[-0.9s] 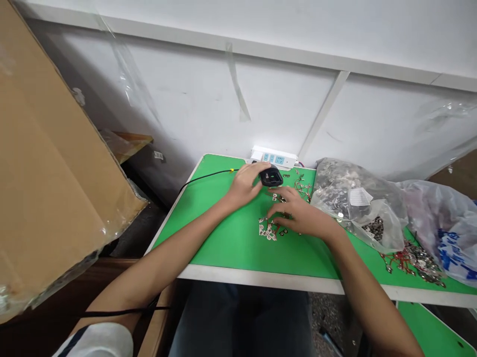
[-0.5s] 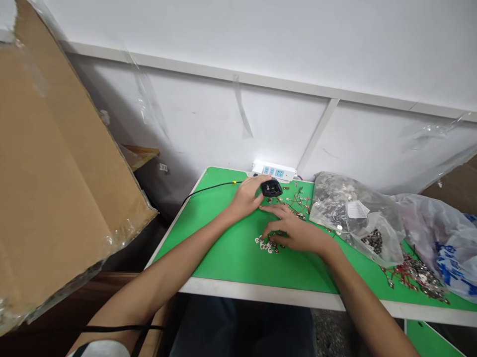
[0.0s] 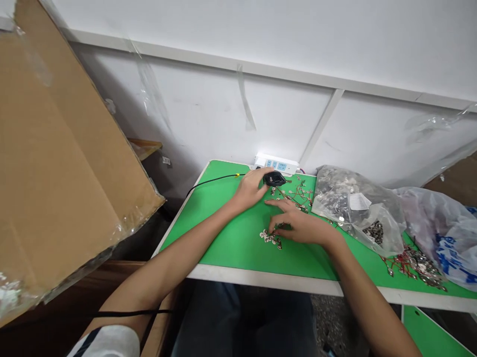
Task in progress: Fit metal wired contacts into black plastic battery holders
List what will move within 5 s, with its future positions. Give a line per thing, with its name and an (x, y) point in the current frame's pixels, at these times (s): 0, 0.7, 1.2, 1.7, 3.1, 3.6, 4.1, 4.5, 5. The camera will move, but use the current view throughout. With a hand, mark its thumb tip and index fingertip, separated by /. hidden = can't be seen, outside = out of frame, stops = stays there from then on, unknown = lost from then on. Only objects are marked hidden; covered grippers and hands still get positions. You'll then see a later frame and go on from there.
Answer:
black plastic battery holder: (274, 178) (265, 171) (272, 175) (272, 175) (279, 182) (282, 184) (283, 186) (285, 187) (290, 186)
metal contact with black wire: hidden (280, 201) (281, 186) (278, 188) (282, 191) (286, 192) (284, 193) (291, 191) hidden
left hand: (268, 184)/(275, 171) (267, 177)/(267, 166) (274, 181)/(270, 171) (274, 182)/(272, 174) (280, 189)/(279, 179) (281, 194)/(282, 185) (280, 194)/(282, 183) (278, 195)/(285, 182) (280, 195)/(290, 178)
right hand: (277, 233)/(272, 236) (283, 202)/(283, 205) (287, 188)/(282, 184) (283, 190)/(280, 186) (283, 190)/(282, 191) (285, 190)/(286, 193) (285, 191)/(286, 195) (286, 190)/(288, 194) (293, 186)/(291, 190)

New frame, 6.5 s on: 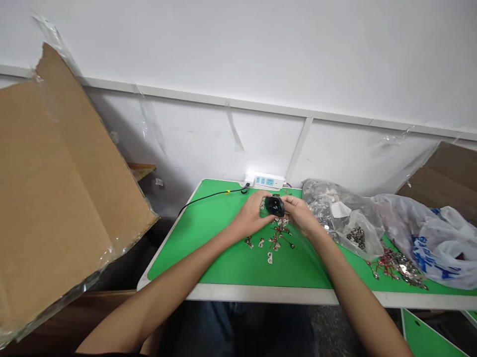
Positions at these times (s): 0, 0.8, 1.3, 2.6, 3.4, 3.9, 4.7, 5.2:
left hand: (277, 216)/(273, 197) (279, 220)/(277, 200) (278, 220)/(277, 200) (279, 224)/(277, 206) (273, 223)/(282, 202) (274, 222)/(282, 202) (272, 224)/(282, 203) (274, 221)/(280, 193)

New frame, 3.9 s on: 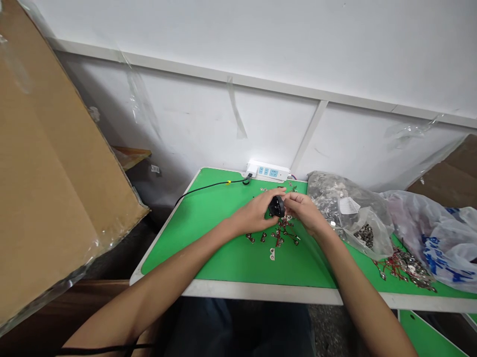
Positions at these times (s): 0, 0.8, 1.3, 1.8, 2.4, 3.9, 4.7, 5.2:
black plastic battery holder: (276, 207) (276, 208) (276, 208) (279, 197) (273, 197) (276, 207) (274, 208) (270, 209)
left hand: (278, 217)/(287, 196) (275, 219)/(287, 197) (277, 216)/(286, 186) (276, 206)/(287, 187) (272, 206)/(277, 186) (277, 220)/(274, 198) (277, 220)/(277, 200) (274, 220)/(276, 201)
right hand: (280, 200)/(282, 206) (276, 201)/(282, 207) (277, 200)/(279, 204) (277, 200)/(277, 202) (272, 203)/(271, 202) (275, 217)/(276, 202) (274, 216)/(272, 202) (272, 216)/(271, 204)

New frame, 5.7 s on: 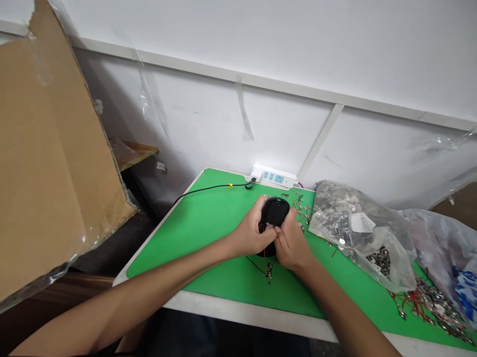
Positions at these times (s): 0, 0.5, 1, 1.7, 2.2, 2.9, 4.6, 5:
black plastic battery holder: (273, 218) (278, 215) (279, 216) (280, 208) (283, 212) (279, 211) (289, 233) (272, 195)
left hand: (276, 230)/(278, 212) (278, 227)/(281, 208) (277, 227)/(282, 208) (282, 223)/(287, 192) (283, 228)/(290, 201) (281, 226)/(284, 198) (280, 229)/(297, 217) (264, 200)/(274, 186)
right hand: (272, 225)/(274, 216) (278, 222)/(280, 216) (280, 223)/(280, 210) (282, 209)/(279, 211) (287, 207)/(288, 209) (287, 205)/(291, 196) (288, 201)/(283, 207) (287, 203)/(281, 200)

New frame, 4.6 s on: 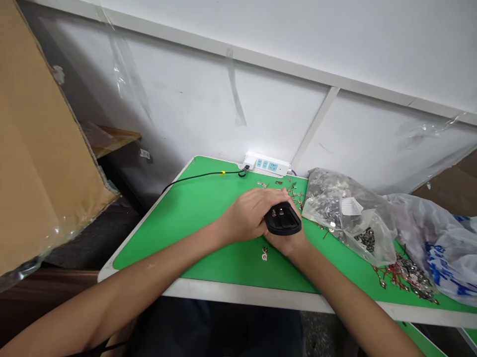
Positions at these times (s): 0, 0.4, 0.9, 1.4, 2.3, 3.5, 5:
black plastic battery holder: (282, 218) (265, 182) (267, 196) (265, 194) (264, 191) (260, 195) (264, 191)
small metal spring contact: hidden hidden hidden hidden (254, 232) (273, 195) (272, 196)
left hand: (274, 214)/(291, 202) (257, 187)/(267, 172) (256, 192)/(271, 182) (255, 189)/(269, 180) (256, 193)/(265, 182) (253, 193)/(260, 184) (260, 196)/(267, 182)

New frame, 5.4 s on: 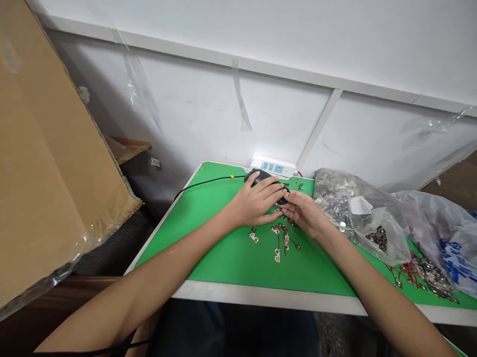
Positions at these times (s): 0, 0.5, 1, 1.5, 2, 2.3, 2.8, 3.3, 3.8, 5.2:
black plastic battery holder: (271, 188) (279, 196) (279, 198) (272, 191) (270, 197) (269, 199) (268, 201) (268, 202) (269, 202) (278, 197)
left hand: (281, 211)/(288, 194) (282, 206)/(282, 196) (282, 207)/(283, 198) (274, 196)/(273, 189) (271, 201)/(274, 196) (279, 206)/(273, 199) (280, 206)/(270, 200) (279, 206)/(269, 200) (280, 206)/(270, 200) (286, 201)/(286, 190)
right hand: (284, 193)/(286, 196) (286, 192)/(284, 197) (286, 193)/(281, 199) (278, 205)/(284, 190) (277, 206)/(282, 198) (278, 208)/(280, 203) (277, 209)/(281, 203) (277, 209)/(280, 205) (277, 210)/(281, 204) (275, 207)/(285, 188)

